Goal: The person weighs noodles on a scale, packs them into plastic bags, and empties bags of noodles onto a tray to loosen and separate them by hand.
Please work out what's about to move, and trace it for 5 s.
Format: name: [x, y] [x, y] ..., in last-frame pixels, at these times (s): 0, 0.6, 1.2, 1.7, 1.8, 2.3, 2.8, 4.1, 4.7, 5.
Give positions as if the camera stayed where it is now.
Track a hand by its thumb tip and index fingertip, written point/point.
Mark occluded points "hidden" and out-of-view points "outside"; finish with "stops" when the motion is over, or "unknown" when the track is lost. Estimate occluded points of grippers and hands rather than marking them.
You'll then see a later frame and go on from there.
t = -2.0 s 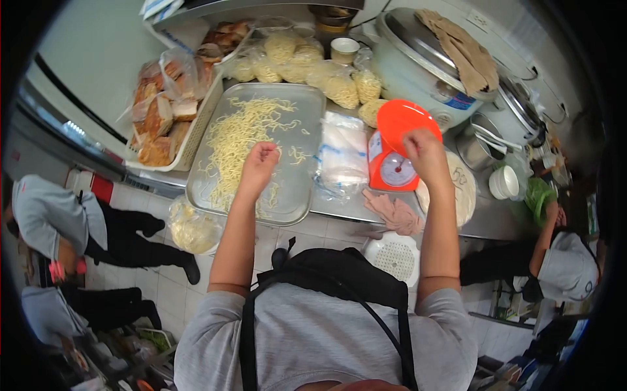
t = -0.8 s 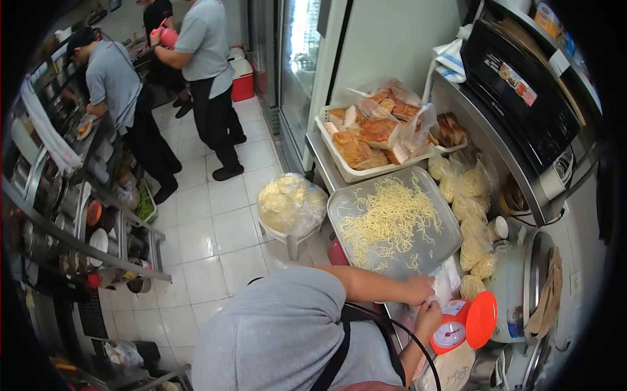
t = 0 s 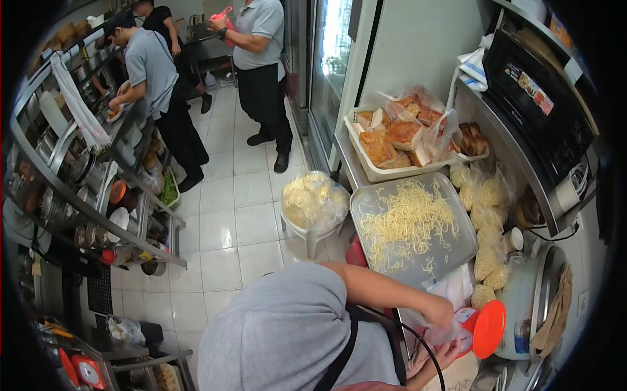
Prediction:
clear plastic bag: [443, 332] [442, 241] [409, 202] [392, 178] [398, 180] [402, 236] [388, 271] [412, 282] [405, 263] [421, 265]
left hand: [445, 328]/[441, 322] [453, 222]/[450, 233] [407, 177]/[410, 182] [386, 163]/[387, 165] [382, 165]/[384, 167] [395, 218]/[402, 215] [388, 260]/[394, 259] [413, 272]/[410, 267] [421, 318]/[419, 315] [419, 323]/[418, 318]
right hand: [444, 342]/[452, 339] [423, 334]/[441, 324] [436, 226]/[434, 224] [404, 227]/[403, 227] [409, 230]/[406, 230] [406, 276]/[427, 263] [398, 284]/[396, 289] [415, 298]/[419, 308] [421, 284]/[416, 276] [446, 283]/[432, 263]

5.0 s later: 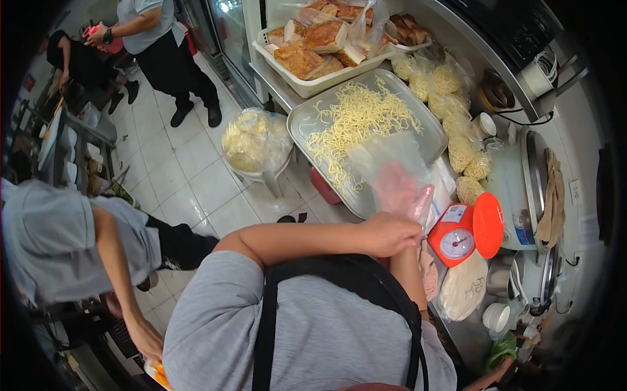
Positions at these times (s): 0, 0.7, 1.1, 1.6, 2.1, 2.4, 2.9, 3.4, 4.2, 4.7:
clear plastic bag: [392, 176] [346, 148] [370, 181] [422, 122] [390, 109] [371, 92] [413, 148] [394, 167] [388, 137] [393, 127]
pile of loose yellow noodles: [359, 123] [359, 123] [359, 123] [384, 95] [358, 109] [352, 118] [368, 125] [371, 124] [379, 121] [377, 133]
left hand: [412, 244]/[410, 239] [306, 140]/[300, 118] [337, 135]/[337, 107] [378, 97]/[379, 93] [323, 134]/[326, 103] [326, 126]/[325, 96] [339, 123]/[348, 93] [347, 122]/[355, 102] [379, 110]/[376, 114] [394, 108]/[392, 108]
right hand: [429, 189]/[404, 169] [326, 149]/[329, 130] [343, 176]/[379, 162] [413, 110]/[410, 106] [381, 99]/[383, 102] [364, 89]/[367, 90] [402, 134]/[410, 128] [378, 149]/[405, 149] [376, 129]/[388, 121] [369, 128]/[386, 109]

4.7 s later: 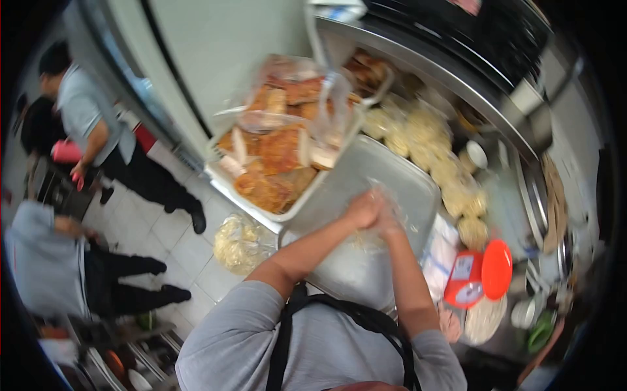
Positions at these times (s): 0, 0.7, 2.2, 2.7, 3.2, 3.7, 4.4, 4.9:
clear plastic bag: [384, 210] [402, 224] [509, 289] [504, 282] [521, 278] [520, 244] [405, 257] [499, 265]
pile of loose yellow noodles: [370, 227] [380, 221] [501, 273] [494, 267] [513, 262] [506, 216] [358, 241] [358, 241]
left hand: [382, 198]/[379, 192] [364, 228]/[365, 199] [368, 265]/[364, 240] [380, 267]/[380, 243] [376, 255]/[372, 244] [351, 242]/[347, 230] [338, 228]/[329, 214] [470, 276]/[475, 256]
right hand: [360, 221]/[372, 191] [387, 214]/[391, 202] [501, 291]/[513, 264] [492, 277]/[503, 259] [522, 263]/[523, 253] [518, 223]/[514, 208] [388, 253]/[394, 223] [494, 255]/[498, 243]

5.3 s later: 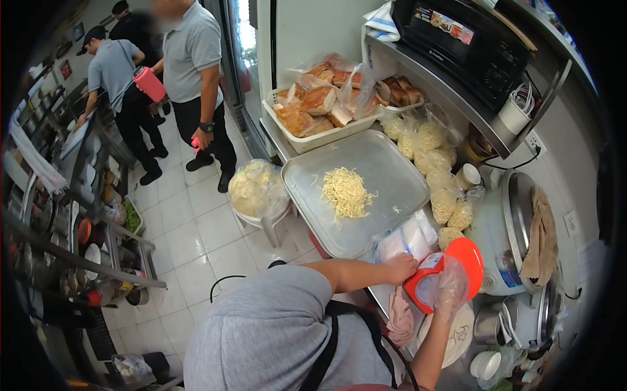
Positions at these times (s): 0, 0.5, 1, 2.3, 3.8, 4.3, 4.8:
clear plastic bag: [448, 283] [468, 273] [366, 182] [204, 192] [201, 183] [229, 183] [238, 182]
left hand: [406, 277]/[412, 271] [408, 214]/[406, 210] [241, 186]/[240, 177] [193, 183]/[197, 184] [205, 176]/[207, 176] [234, 180]/[235, 181] [241, 183]/[243, 181]
right hand: [441, 273]/[453, 262] [470, 253]/[472, 254] [350, 166]/[365, 153] [245, 184]/[245, 180] [266, 194]/[267, 193] [271, 194]/[272, 191] [278, 187]/[290, 177]

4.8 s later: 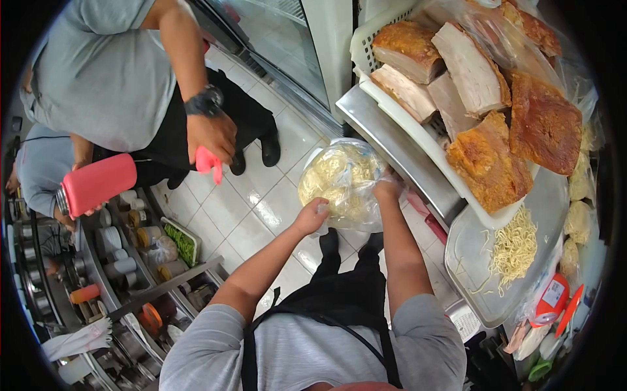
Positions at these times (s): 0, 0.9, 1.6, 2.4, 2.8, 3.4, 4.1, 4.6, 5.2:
large plastic sack of noodle packs: [345, 184] [346, 181] [337, 178] [351, 200] stops
clear noodle pack bag with blue print: hidden hidden [360, 253] [591, 259] [560, 233] [558, 236] [555, 240] [554, 230] [557, 222]
compact bundle of yellow noodles: hidden hidden [363, 250] [590, 254] [553, 222] [553, 227] [551, 232] [550, 223] [548, 211]
left hand: [326, 212]/[326, 203] [316, 211]/[313, 210] [328, 213]/[328, 207] [338, 272]/[338, 261] [555, 269]/[562, 253] [548, 244]/[550, 233] [557, 247]/[560, 242] [571, 231]/[566, 227] [563, 237]/[564, 229]
right hand: [379, 184]/[392, 163] [342, 212]/[343, 207] [386, 270]/[399, 275] unknown

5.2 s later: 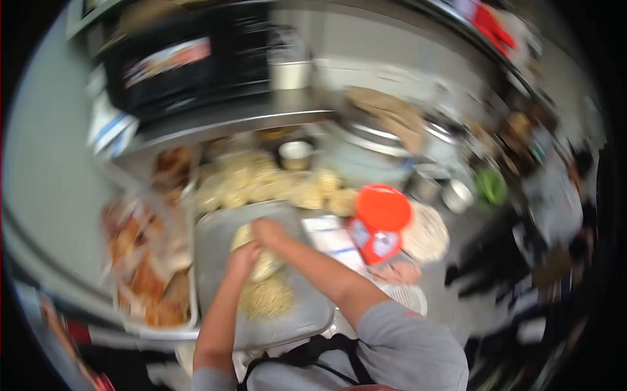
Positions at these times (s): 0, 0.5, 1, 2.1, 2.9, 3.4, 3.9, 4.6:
clear noodle pack bag with blue print: [255, 249] [255, 244] [251, 256] [232, 208] [254, 286] [287, 257] [240, 287] outside
compact bundle of yellow noodles: [255, 249] [251, 246] [247, 259] [222, 263] stops
left hand: [260, 251]/[259, 245] [254, 268]/[245, 268] [240, 292]/[240, 295] [237, 291]/[235, 292] [245, 271]/[251, 268] [245, 286]/[243, 279] [239, 331]/[233, 318] outside
right hand: [259, 236]/[260, 231] [259, 218]/[260, 216] [255, 210]/[248, 217] [243, 208]/[234, 200] [275, 282]/[270, 242] [287, 246]/[289, 242] [259, 273]/[250, 263] outside

